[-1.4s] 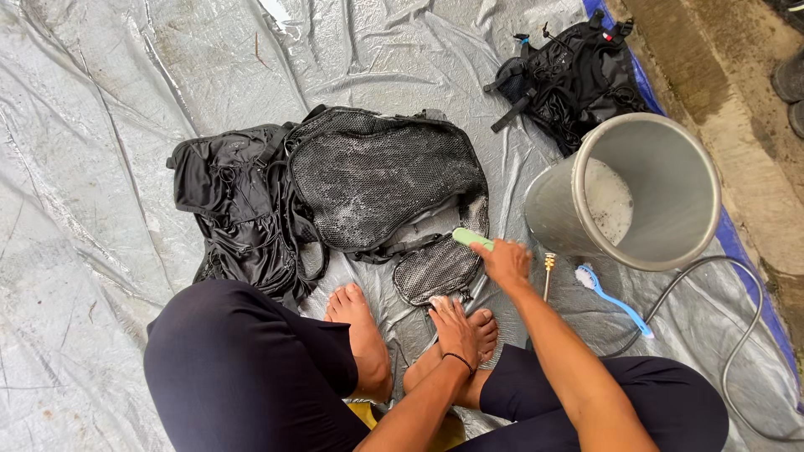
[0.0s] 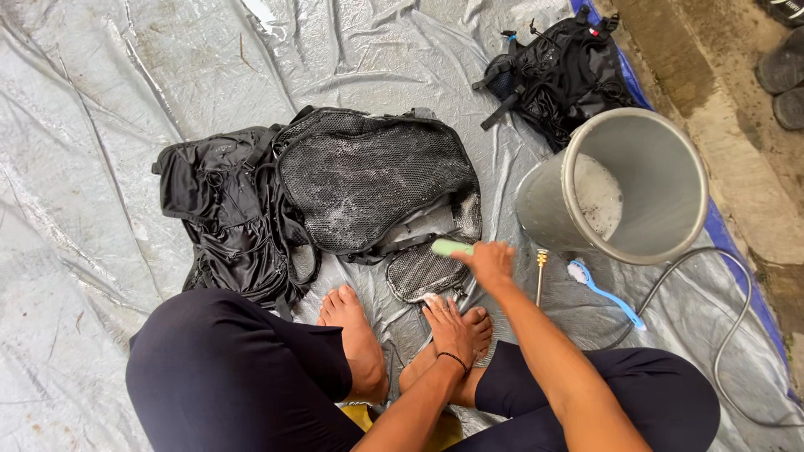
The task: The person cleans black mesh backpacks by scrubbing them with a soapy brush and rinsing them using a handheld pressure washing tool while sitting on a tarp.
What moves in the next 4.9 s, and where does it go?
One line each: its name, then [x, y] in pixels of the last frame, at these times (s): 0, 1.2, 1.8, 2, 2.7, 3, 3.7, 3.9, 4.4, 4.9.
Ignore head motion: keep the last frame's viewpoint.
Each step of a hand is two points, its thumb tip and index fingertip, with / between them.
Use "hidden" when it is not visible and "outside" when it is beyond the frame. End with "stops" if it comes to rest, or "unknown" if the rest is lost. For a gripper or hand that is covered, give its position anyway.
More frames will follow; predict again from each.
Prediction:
green scrub brush: [452, 249] [583, 133] [581, 215] [612, 176] [457, 195] [451, 196] [447, 188] [453, 190] [438, 241] [478, 225]
left hand: [478, 355]/[452, 304] [492, 312]/[469, 310] [444, 278]/[425, 278] [424, 306]/[412, 312] [447, 250]/[439, 207] [450, 255]/[439, 211] [452, 251]/[423, 218] [451, 258]/[419, 225] [445, 261]/[419, 224] [453, 262]/[449, 199]
right hand: [447, 260]/[478, 264] [600, 149]/[589, 193] [573, 205]/[568, 222] [612, 182]/[593, 190] [458, 212]/[471, 208] [451, 212]/[468, 213] [443, 205]/[461, 208] [453, 206]/[472, 209] [436, 254]/[453, 252] [484, 236]/[475, 253]

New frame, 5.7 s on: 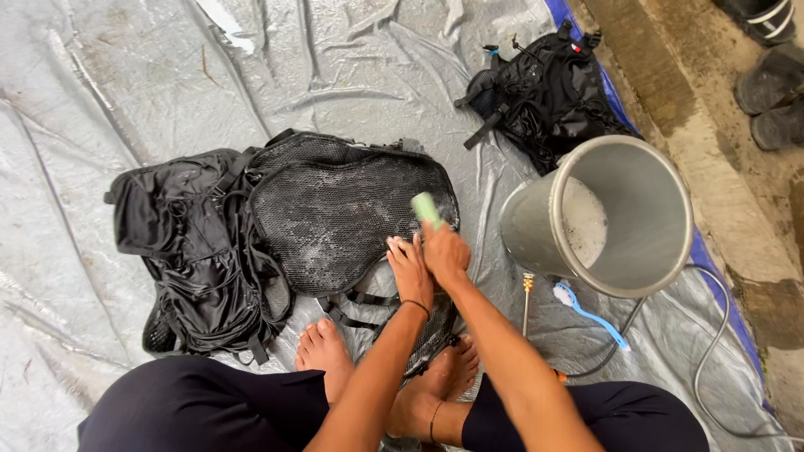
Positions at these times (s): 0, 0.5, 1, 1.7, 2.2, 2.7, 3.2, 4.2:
green scrub brush: [427, 211] [431, 222] [598, 130] [592, 225] [387, 276] [378, 232] [412, 195] [364, 226]
black mesh backpack: [349, 218] [350, 218] [355, 224] [405, 270] [390, 268] [390, 266] stops
left hand: [423, 262]/[415, 234] [439, 284]/[408, 250] [378, 253]/[373, 240] [399, 296]/[372, 266] [424, 325]/[383, 304] [420, 326]/[387, 300] stops
right hand: [433, 225]/[445, 240] [426, 245]/[448, 254] [596, 154]/[590, 179] [594, 237]/[588, 217] [409, 298]/[410, 292] [385, 260]/[402, 257] [403, 215]/[423, 224] [362, 250]/[391, 243]

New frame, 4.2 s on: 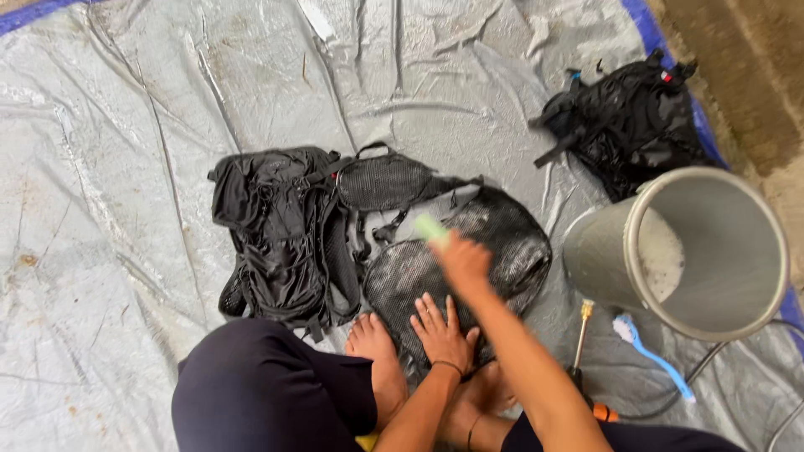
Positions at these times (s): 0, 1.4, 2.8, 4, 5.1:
green scrub brush: [432, 230] [645, 175] [473, 306] [442, 290] [418, 300]
black mesh backpack: [452, 266] [461, 254] [462, 233] [460, 232] [460, 221]
left hand: [477, 334]/[448, 302] [484, 316]/[465, 281] [469, 351]/[433, 316] [487, 347]/[483, 318] [483, 347]/[478, 306]
right hand: [427, 253]/[455, 250] [645, 223]/[648, 237] [480, 315]/[506, 306] [441, 305]/[470, 293] [420, 311]/[443, 285]

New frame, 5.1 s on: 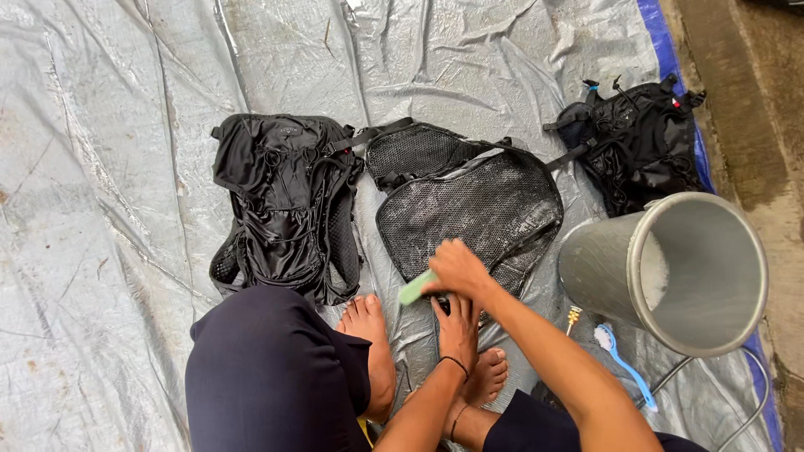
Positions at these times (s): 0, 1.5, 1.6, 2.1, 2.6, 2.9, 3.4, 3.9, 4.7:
green scrub brush: [417, 288] [470, 246] [488, 240] [453, 255] [475, 301] [640, 211] [665, 268] [633, 287] [516, 227]
black mesh backpack: [467, 213] [470, 221] [471, 220] [467, 229] [472, 228] [477, 241] [518, 291] [517, 296] [514, 302]
left hand: [476, 340]/[475, 299] [490, 345]/[484, 301] [485, 341]/[484, 303] [476, 337]/[479, 308] [476, 349]/[480, 319] [475, 333]/[482, 312] [574, 363]/[558, 347] [470, 253]/[447, 222] [468, 257]/[481, 214]
right hand: [418, 298]/[443, 275] [472, 256]/[494, 270] [492, 247]/[502, 271] [465, 263]/[481, 277] [484, 301]/[503, 324] [619, 249]/[630, 268] [656, 277]/[648, 293] [629, 289]/[619, 291] [524, 242]/[513, 260]

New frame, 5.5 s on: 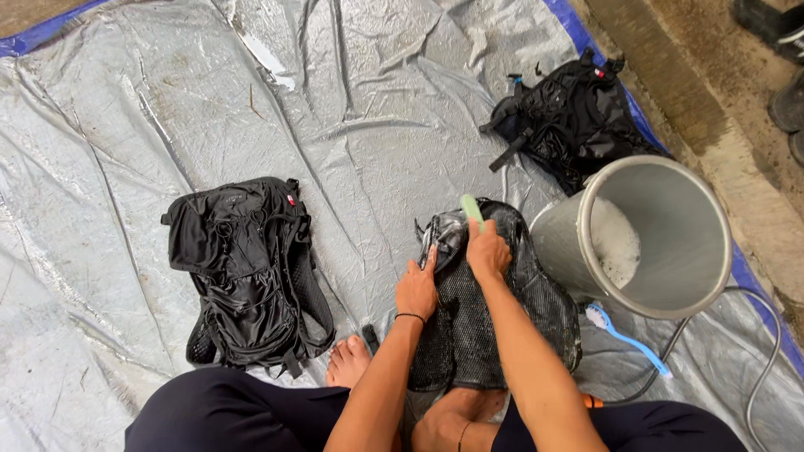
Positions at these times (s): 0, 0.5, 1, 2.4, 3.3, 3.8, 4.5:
green scrub brush: [472, 210] [452, 254] [470, 221] [411, 311] [393, 302] [458, 272] [690, 136]
black mesh backpack: [480, 301] [501, 303] [481, 302] [485, 295] [481, 280] stops
left hand: [426, 283]/[434, 249] [449, 261]/[442, 252] [432, 263]/[450, 233] [442, 274]/[423, 279] [392, 296]/[397, 295] [388, 294]/[409, 294] [415, 289]/[413, 285]
right hand: [457, 232]/[476, 231] [459, 266]/[474, 268] [457, 237]/[469, 247] [412, 338]/[428, 316] [398, 307]/[424, 298] [449, 300]/[471, 303] [668, 158]/[649, 178]

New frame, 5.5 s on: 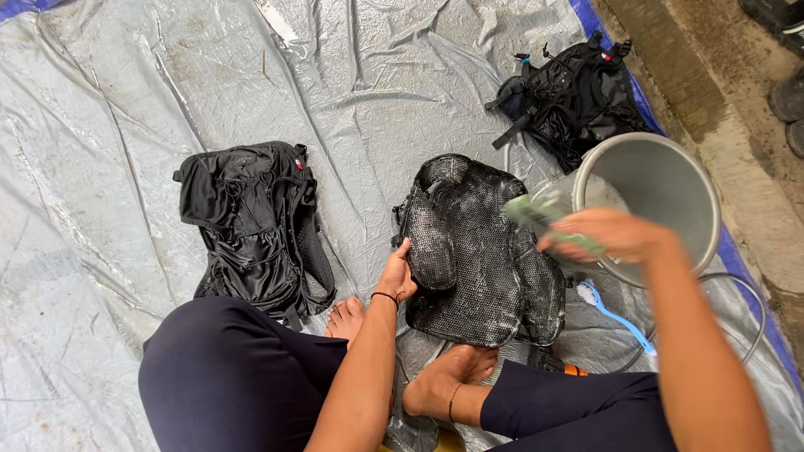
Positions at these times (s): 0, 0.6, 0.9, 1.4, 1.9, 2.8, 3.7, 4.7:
green scrub brush: [543, 221] [445, 262] [453, 253] [402, 248] [417, 228] [457, 273] [420, 255] [501, 247]
black mesh backpack: [475, 249] [471, 246] [472, 251] [468, 247] [477, 247] [478, 247] [476, 252] [487, 263]
left hand: [411, 238]/[432, 239] [399, 237]/[414, 237] [407, 240]/[423, 241] [395, 239]/[414, 238] [400, 236]/[418, 231] [423, 248]/[411, 260] [412, 240]/[423, 242] [399, 178]/[384, 174]
right hand: [556, 227]/[541, 249] [434, 282]/[449, 290] [440, 268]/[456, 277] [417, 248]/[439, 252] [408, 245]/[432, 251] [441, 284]/[446, 301] [428, 265]/[444, 271] [488, 267]/[495, 270]

